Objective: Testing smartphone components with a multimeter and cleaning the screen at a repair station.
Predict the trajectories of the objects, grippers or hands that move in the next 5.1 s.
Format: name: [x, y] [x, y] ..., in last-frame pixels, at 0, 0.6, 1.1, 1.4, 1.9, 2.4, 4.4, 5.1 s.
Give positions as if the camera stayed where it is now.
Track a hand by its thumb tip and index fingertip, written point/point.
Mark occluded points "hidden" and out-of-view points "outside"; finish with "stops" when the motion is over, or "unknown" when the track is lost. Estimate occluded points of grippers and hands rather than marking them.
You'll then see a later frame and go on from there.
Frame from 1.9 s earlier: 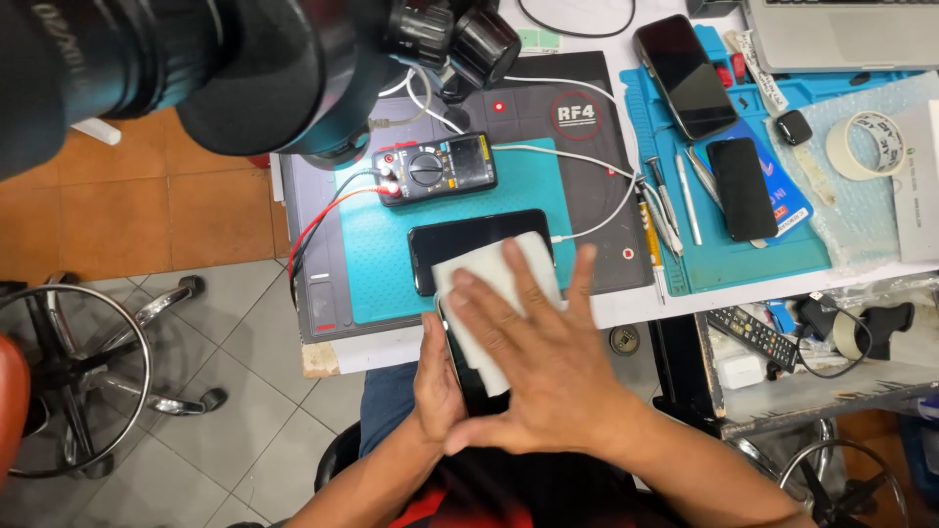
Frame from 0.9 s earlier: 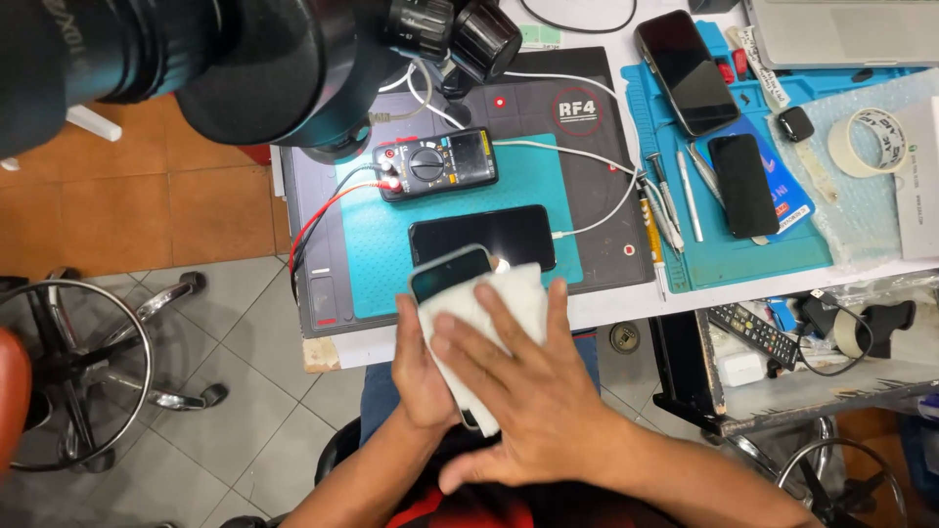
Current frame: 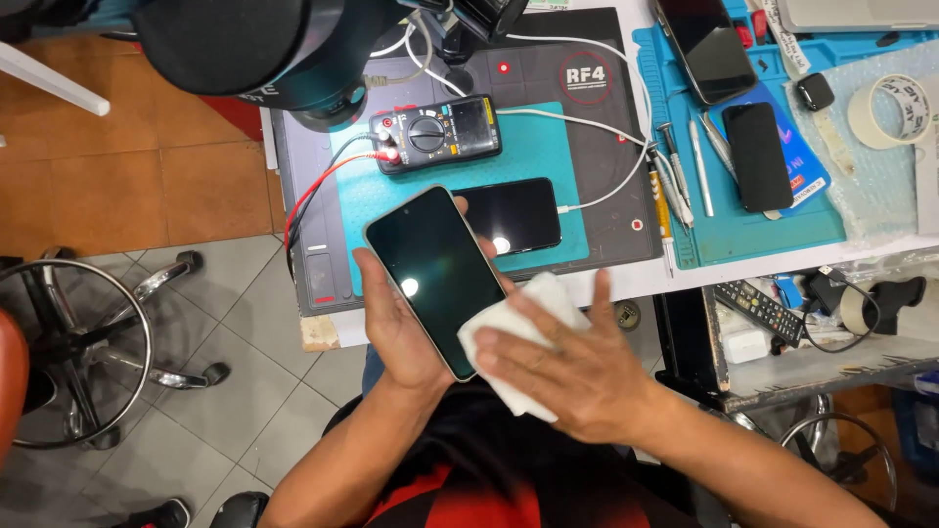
smartphone in pale case: [439, 283] [440, 278] [449, 262] [468, 265] [454, 291] [508, 294] hidden hidden
white cleaning tissue: [522, 340] [541, 332] [494, 328] [514, 328] [558, 361] [584, 360] hidden [779, 288]
left hand: [358, 250]/[461, 206] [362, 248]/[464, 199] [376, 257]/[470, 209] [397, 255]/[498, 212] [371, 263]/[474, 214] [426, 287]/[518, 222] [445, 276]/[384, 212] [440, 273]/[409, 181]
right hand: [527, 373]/[483, 350] [521, 398]/[496, 340] [446, 433]/[445, 334] [467, 456]/[466, 327] [594, 416]/[538, 369] [518, 401]/[582, 278] unknown

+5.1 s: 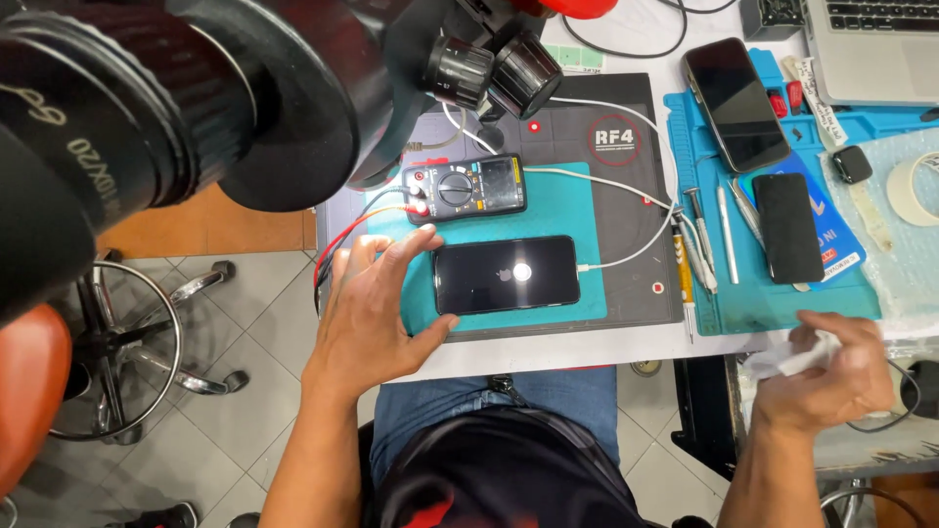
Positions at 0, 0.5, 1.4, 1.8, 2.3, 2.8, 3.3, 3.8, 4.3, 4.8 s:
white cleaning tissue: [800, 356] [750, 350] [656, 339] [833, 372] hidden hidden hidden hidden hidden hidden
small black phone: [788, 227] [788, 227] [788, 227] [788, 227] [788, 227] [788, 227] [808, 217] [829, 221] stops
flat blue package: [833, 235] [833, 235] [833, 235] [833, 235] [833, 235] [833, 235] [833, 235] [812, 215] hidden hidden
large dark smartphone: [735, 106] [735, 106] [735, 106] [735, 106] [735, 106] [735, 106] [735, 106] [735, 106] [735, 106] [784, 113]
cluttered workbench drawer: [851, 411] [851, 411] [851, 411] [851, 411] [845, 385] [870, 368] [804, 367] hidden hidden hidden
left hand: [454, 319]/[430, 232] [459, 316]/[427, 226] [451, 323]/[432, 249] [453, 324]/[429, 241] [456, 321]/[432, 244] [460, 325]/[440, 247] stops
right hand: [854, 352]/[807, 314] [922, 382]/[886, 387] [660, 331]/[681, 320] [812, 372]/[834, 350] [763, 356]/[802, 354] [842, 346]/[852, 348] [778, 257]/[834, 207] [795, 266]/[848, 212] [770, 189]/[849, 136] [760, 156]/[819, 103]

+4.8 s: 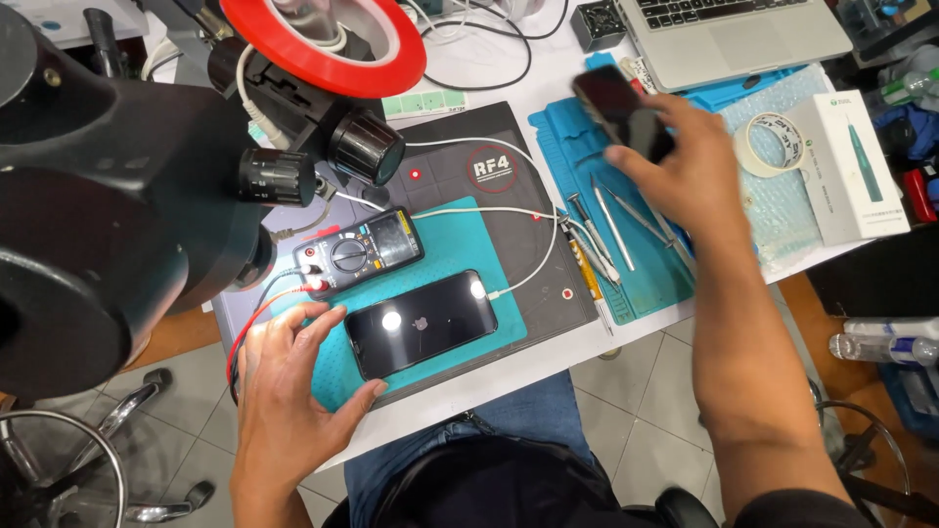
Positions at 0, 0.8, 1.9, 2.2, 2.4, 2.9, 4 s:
large dark smartphone: [622, 114] [756, 194] [727, 204] stops
right hand: [615, 156]/[648, 100] [751, 219]/[788, 195] [452, 350]/[459, 269] [453, 343]/[457, 278] stops

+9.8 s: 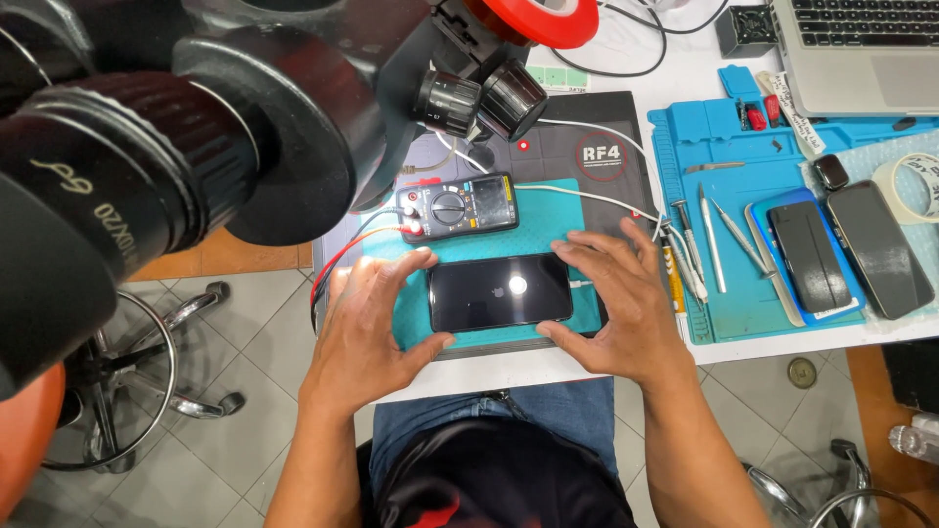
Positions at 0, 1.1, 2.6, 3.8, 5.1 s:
right hand: [536, 322]/[553, 254] [537, 323]/[557, 258] [560, 319]/[561, 270] [564, 317]/[565, 260] [562, 317]/[565, 271]

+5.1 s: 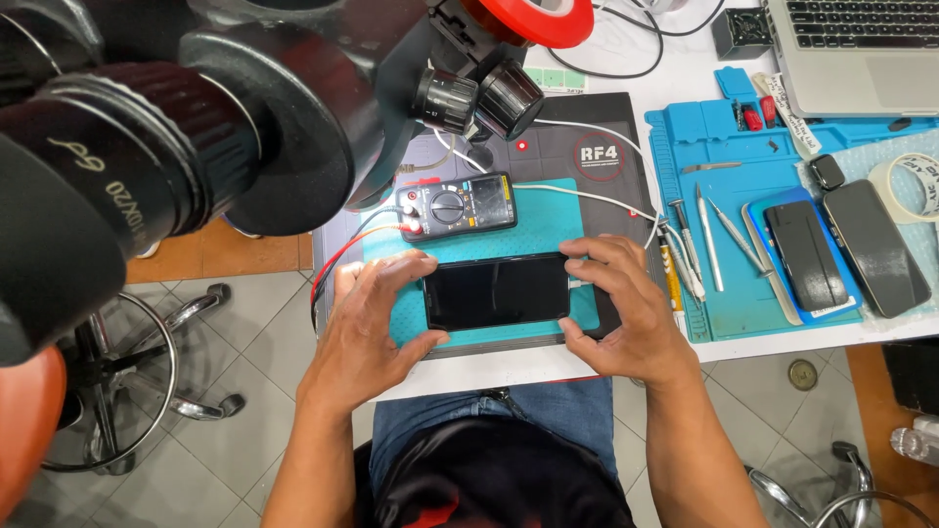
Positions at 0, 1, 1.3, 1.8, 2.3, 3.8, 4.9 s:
right hand: [561, 315]/[563, 269] [558, 316]/[557, 264] [555, 321]/[552, 261] [554, 319]/[548, 255] [564, 323]/[536, 267] [566, 301]/[522, 233] [567, 308]/[554, 258]

